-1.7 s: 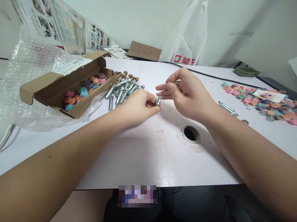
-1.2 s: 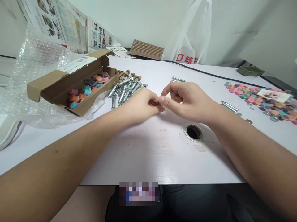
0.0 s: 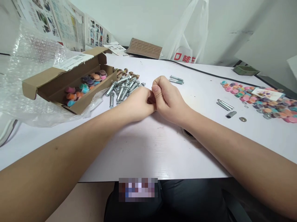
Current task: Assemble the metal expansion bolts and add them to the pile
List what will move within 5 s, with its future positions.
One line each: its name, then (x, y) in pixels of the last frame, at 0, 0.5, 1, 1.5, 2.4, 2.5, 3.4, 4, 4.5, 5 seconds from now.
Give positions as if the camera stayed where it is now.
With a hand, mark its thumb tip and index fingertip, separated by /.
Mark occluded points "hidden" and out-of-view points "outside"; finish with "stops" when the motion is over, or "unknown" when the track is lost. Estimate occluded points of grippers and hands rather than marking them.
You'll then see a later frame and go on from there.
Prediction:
left hand: (155, 107)/(153, 110) (152, 108)/(149, 108) (159, 108)/(154, 110) (164, 108)/(159, 110) (162, 106)/(157, 111) (162, 106)/(157, 111) (160, 109)/(154, 112) stops
right hand: (153, 85)/(155, 92) (151, 96)/(152, 101) (154, 95)/(155, 99) (154, 95)/(155, 100) (254, 119)/(280, 121) (250, 118)/(275, 122) (162, 98)/(154, 95) (157, 102)/(160, 99) (161, 100)/(162, 95) (162, 95)/(162, 102)

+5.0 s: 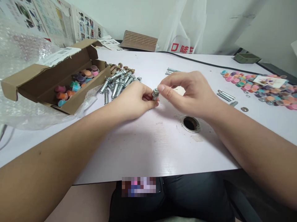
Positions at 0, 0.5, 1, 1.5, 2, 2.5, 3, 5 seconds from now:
silver expansion bolt with sleeve: (155, 97) (155, 97) (155, 97) (156, 98) (152, 95) (124, 74) hidden hidden
silver threaded bolt: (173, 74) (173, 74) (173, 74) (173, 74) (173, 74) (173, 74) (175, 78) (154, 92)
left hand: (159, 104)/(154, 108) (159, 104)/(155, 108) (159, 104)/(153, 109) (158, 105)/(151, 108) (156, 102)/(147, 106) (129, 82)/(122, 83) (124, 87)/(118, 82) (160, 99)/(160, 98)
right hand: (159, 89)/(160, 96) (160, 86)/(162, 93) (157, 91)/(156, 90) (158, 95)/(159, 94) (189, 65)/(190, 72) (179, 79)/(177, 74) (178, 79)/(179, 82) unknown

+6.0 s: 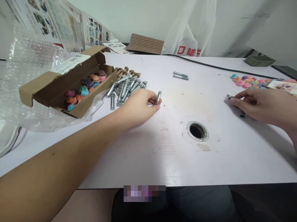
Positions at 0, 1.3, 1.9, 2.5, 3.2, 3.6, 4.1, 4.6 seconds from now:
silver threaded bolt: (159, 97) (157, 99) (158, 101) (159, 102) stops
silver metal sleeve: hidden (159, 82) (159, 86) (161, 87) (160, 89) (161, 89) (161, 96) (160, 101)
left hand: (159, 107)/(160, 108) (159, 106)/(160, 109) (159, 107)/(159, 110) (159, 108)/(158, 110) (158, 109)/(158, 111) (159, 109)/(159, 111) (160, 109)/(156, 112) (159, 110)/(156, 111)
right hand: (228, 99)/(235, 101) (151, 91)/(156, 87) (147, 98)/(159, 94) (147, 102)/(161, 98) (153, 103)/(155, 103) (152, 103)/(154, 103) (152, 102)/(155, 94) (151, 103)/(153, 99)

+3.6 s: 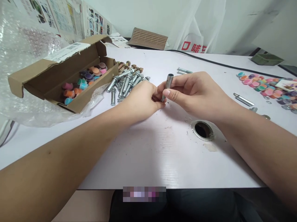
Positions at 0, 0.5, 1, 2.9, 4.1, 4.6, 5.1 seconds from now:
silver threaded bolt: (164, 99) (163, 98) (163, 99) (165, 92) (167, 94) stops
silver metal sleeve: (169, 82) (168, 89) (165, 96) (165, 94) (166, 95) stops
left hand: (163, 105)/(162, 108) (164, 105)/(159, 109) (163, 107)/(160, 107) (174, 99)/(170, 100) (177, 100)/(170, 102) stops
right hand: (157, 98)/(159, 99) (158, 96)/(160, 88) (156, 98)/(158, 94) (261, 99)/(271, 103) (260, 97)/(269, 102) unknown

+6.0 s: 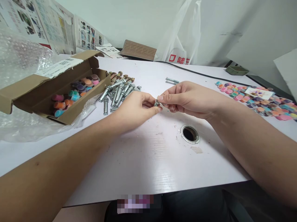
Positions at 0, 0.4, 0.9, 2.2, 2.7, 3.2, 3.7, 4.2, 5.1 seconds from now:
thin ring washer: (161, 105) (163, 105) hidden (170, 103) stops
thin ring washer: hidden (166, 106) hidden (173, 103) stops
left hand: (164, 110)/(163, 110) (164, 110)/(162, 111) (165, 111)/(159, 110) (165, 107)/(158, 109) (165, 107)/(159, 110) (165, 109)/(161, 111) (163, 110)/(161, 113) (159, 112)/(154, 115) (162, 112)/(160, 112)
right hand: (152, 103)/(168, 108) (153, 103)/(167, 106) (166, 101)/(171, 104) (268, 114)/(275, 115) (259, 116)/(265, 119) (209, 99)/(210, 97) (163, 103)/(155, 100) (154, 104)/(155, 101) (160, 104)/(149, 102)

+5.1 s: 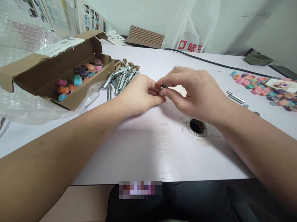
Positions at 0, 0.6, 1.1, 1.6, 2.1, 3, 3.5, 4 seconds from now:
left hand: (168, 101)/(166, 102) (168, 102)/(165, 101) (164, 104)/(156, 104) (165, 103)/(159, 104) (166, 104)/(166, 102) (164, 104)/(166, 103) (166, 105)/(165, 104) (166, 104)/(166, 102)
right hand: (166, 92)/(154, 90) (168, 91)/(155, 91) (157, 94)/(160, 84) (159, 89)/(171, 93) (177, 80)/(182, 94) (176, 77)/(182, 99) (166, 88)/(161, 87) (171, 75)/(185, 101)

